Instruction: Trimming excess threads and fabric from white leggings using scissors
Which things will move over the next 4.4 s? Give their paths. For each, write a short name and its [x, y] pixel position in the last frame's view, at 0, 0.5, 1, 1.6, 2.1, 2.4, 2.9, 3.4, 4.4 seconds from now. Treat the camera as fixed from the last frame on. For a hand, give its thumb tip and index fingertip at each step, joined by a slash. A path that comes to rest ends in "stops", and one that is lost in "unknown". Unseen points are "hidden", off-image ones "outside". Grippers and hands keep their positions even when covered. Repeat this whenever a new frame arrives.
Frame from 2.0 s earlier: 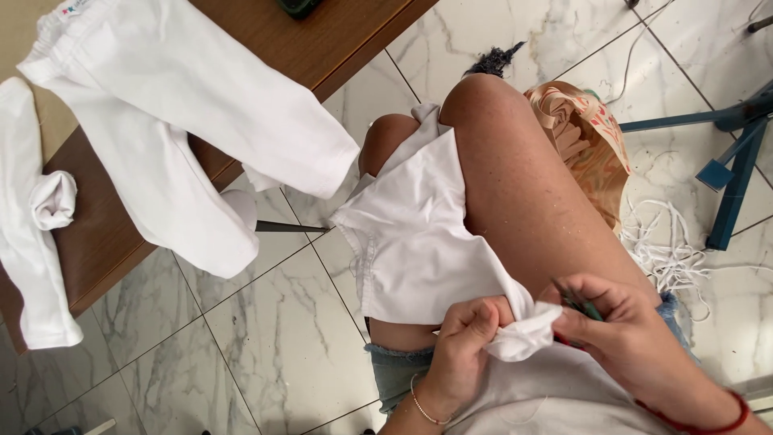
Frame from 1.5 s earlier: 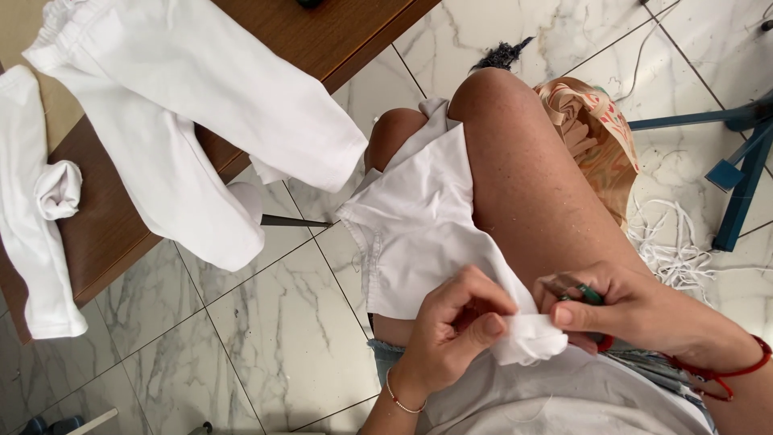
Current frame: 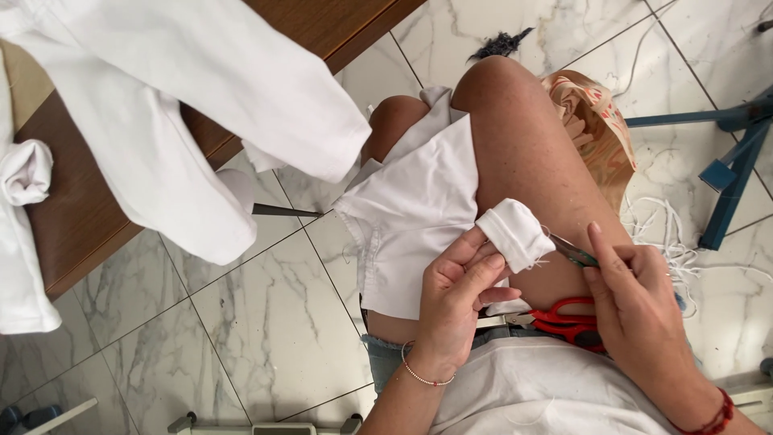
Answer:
white leggings: [420, 227] [419, 228] [422, 229] [426, 229] [433, 232] [438, 239] [438, 245] [438, 245] [431, 238]
green thread snips: [575, 254] [614, 274] [584, 267] [617, 291] outside [638, 297] [622, 292] [686, 317] [755, 271]
left hand: [501, 260]/[505, 221] [506, 291]/[494, 205] [536, 320]/[524, 203] [543, 332]/[547, 217] [548, 341]/[551, 220] [562, 352]/[560, 220] [567, 360]/[568, 231] [562, 356]/[561, 231] [523, 305]/[535, 240]
right hand: [594, 272]/[591, 229] [609, 292]/[612, 265] [574, 279]/[580, 263] [582, 286]/[590, 253] [765, 241]/outside [626, 298]/[616, 281] [597, 291]/[597, 273] [620, 303]/[645, 271] [695, 268]/[726, 248]

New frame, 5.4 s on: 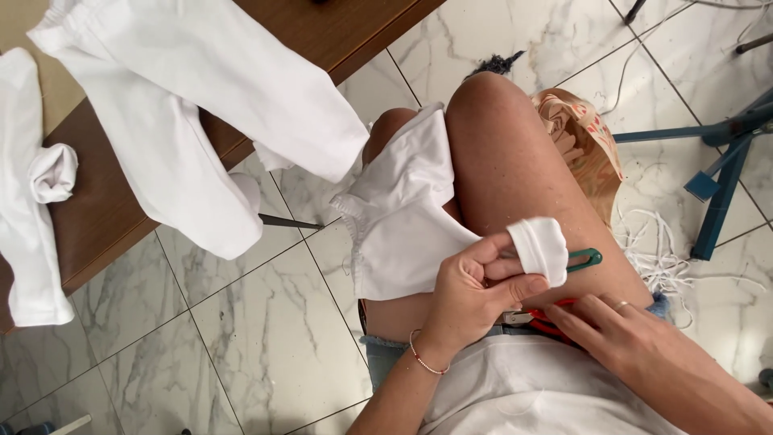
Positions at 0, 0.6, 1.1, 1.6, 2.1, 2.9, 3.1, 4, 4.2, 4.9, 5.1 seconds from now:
red-handled scissors: [537, 318] [631, 351] [604, 300] [597, 299] [594, 297] [585, 296] [587, 298] [579, 290] [579, 293] [575, 285] [573, 284]
left hand: [544, 283]/[535, 233] [518, 252]/[512, 220] [526, 258]/[506, 208] [525, 260]/[505, 209] [525, 259]/[505, 209] [531, 257]/[519, 215] [523, 248]/[506, 209] [519, 246]/[498, 206] [516, 245]/[489, 202] [515, 241]/[491, 201] [518, 250]/[486, 204]
right hand: [599, 342]/[538, 305] [664, 380]/[628, 333] [576, 350]/[620, 309] [565, 345]/[613, 307] [566, 335]/[610, 314] [560, 338]/[596, 314] [563, 340]/[603, 327] [556, 329]/[601, 320] [555, 331]/[604, 324] [552, 322]/[596, 314] [545, 328]/[590, 306]

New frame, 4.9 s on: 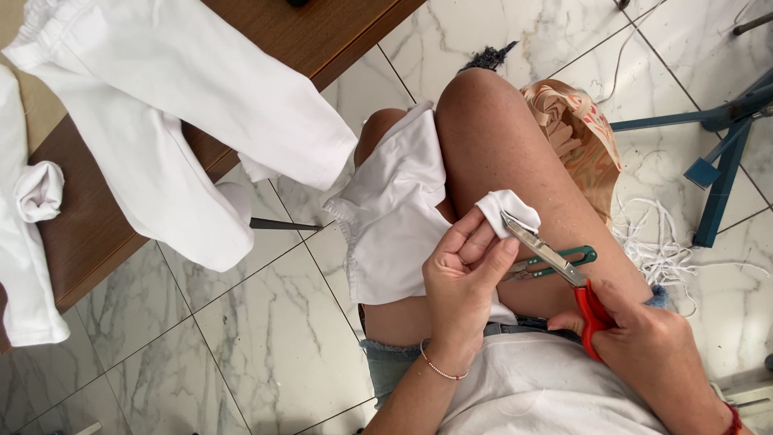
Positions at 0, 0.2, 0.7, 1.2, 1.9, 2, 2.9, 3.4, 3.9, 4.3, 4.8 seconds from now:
white leggings: [401, 230] [399, 229] [400, 229] [400, 227] [402, 228] [401, 227] [421, 233] [427, 243] [468, 247] [453, 239] [458, 241]
red-handled scissors: [579, 284] [576, 284] [570, 273] [578, 285] [576, 271] [577, 271] [700, 226] [629, 255] [664, 214] [621, 247] [649, 246]
left hand: [514, 245]/[489, 203] [519, 254]/[484, 207] [518, 250]/[487, 208] [521, 258]/[478, 207] [522, 251]/[493, 210] [516, 243]/[496, 206] [512, 346]/[521, 332] [452, 164]/[422, 120] [543, 236]/[514, 234] [615, 251]/[566, 263] [599, 274]/[577, 269]
right hand: [555, 323]/[601, 314] [549, 329]/[594, 306] [546, 316]/[584, 297] [553, 330]/[594, 306] [554, 311]/[594, 294] [557, 313]/[597, 294] [622, 263]/[663, 255] [586, 300]/[610, 286] [611, 259]/[607, 244] [580, 289]/[592, 246] [600, 278]/[618, 252]

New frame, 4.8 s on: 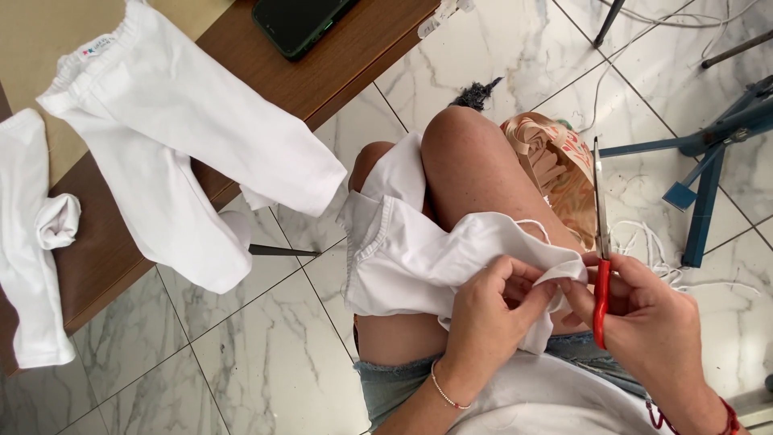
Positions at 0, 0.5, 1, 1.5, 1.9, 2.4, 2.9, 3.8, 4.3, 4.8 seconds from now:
white leggings: [435, 260] [439, 258] [432, 257] [415, 253] [417, 252] [421, 252] [419, 251] [405, 252] stops
red-handled scissors: [604, 260] [611, 252] [582, 242] [588, 280] [616, 291] [599, 219] [563, 222] [587, 285] stops
left hand: [557, 285]/[539, 282] [541, 278]/[535, 273] [513, 286]/[489, 311] [520, 261]/[512, 254] [522, 286]/[514, 260] [513, 298]/[508, 306] [511, 297]/[503, 243] [468, 257]/[465, 206] [479, 263]/[471, 207] [499, 283]/[491, 219]
right hand: [563, 290]/[579, 266] [578, 286]/[587, 265] [556, 289]/[551, 270] [591, 329]/[583, 292] [581, 334]/[602, 295] [531, 252]/[569, 244] [521, 253]/[547, 243] [567, 332]/[600, 290] [571, 327]/[602, 296] [558, 325]/[594, 287]

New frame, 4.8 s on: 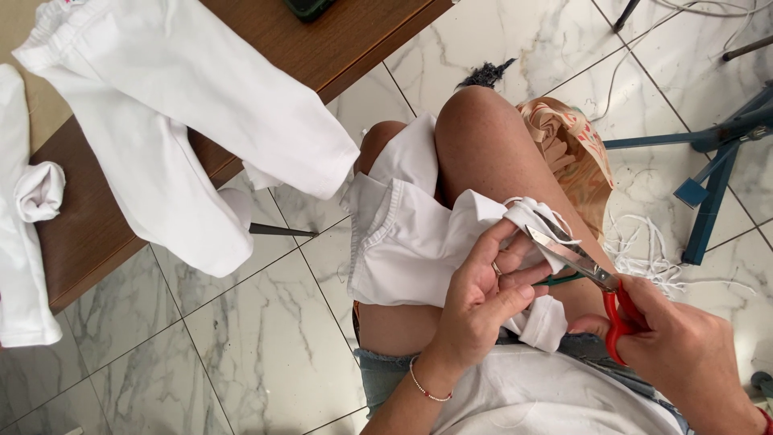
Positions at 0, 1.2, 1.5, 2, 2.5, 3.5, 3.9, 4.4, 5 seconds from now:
white leggings: [425, 245] [426, 244] [422, 240] [425, 242] [421, 240] [449, 247] stops
red-handled scissors: [606, 284] [594, 283] [594, 284] [587, 279] [607, 287] [668, 244] [687, 236] [625, 318] [616, 283]
left hand: [530, 285]/[522, 214] [543, 260]/[520, 199] [527, 246]/[510, 206] [546, 260]/[513, 204] [521, 246]/[506, 211] [555, 305]/[538, 313] [485, 291]/[523, 222] [458, 269]/[498, 196] [479, 270]/[527, 202]
right hand: [575, 326]/[617, 289] [563, 323]/[600, 284] [568, 326]/[604, 299] [556, 323]/[589, 282] [574, 329]/[607, 297] [593, 263]/[630, 268] [611, 248]/[646, 258] [596, 367]/[637, 313] [585, 323]/[630, 288]

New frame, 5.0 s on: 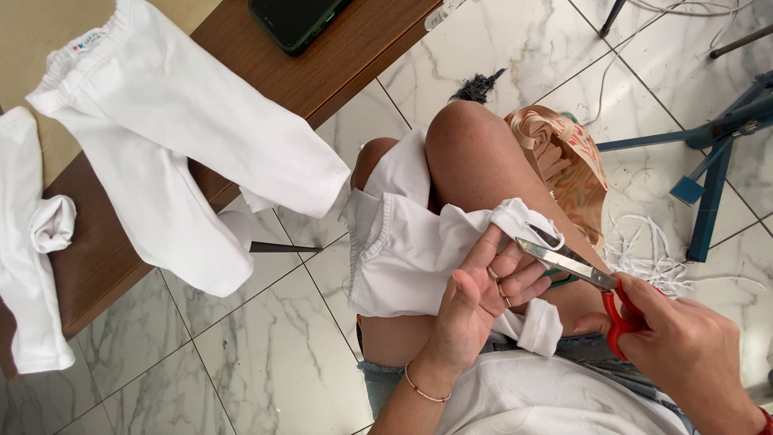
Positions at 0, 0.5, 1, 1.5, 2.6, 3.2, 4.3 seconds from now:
white leggings: [429, 256] [427, 257] [425, 256] [448, 256] [418, 255] [419, 258] [429, 317]
red-handled scissors: [606, 284] [606, 286] [606, 280] [674, 247] [512, 338] [526, 336] [526, 336]
left hand: [457, 277]/[508, 210] [469, 288]/[516, 213] [476, 292]/[524, 214] [549, 330]/[574, 252] [458, 248]/[483, 251] [520, 313]/[506, 291] [392, 389]/[366, 381]
right hand: [579, 325]/[620, 288] [577, 330]/[618, 297] [585, 312]/[623, 303] [601, 283]/[636, 268] [566, 362]/[517, 333] [535, 318]/[541, 302] [588, 277]/[591, 231]

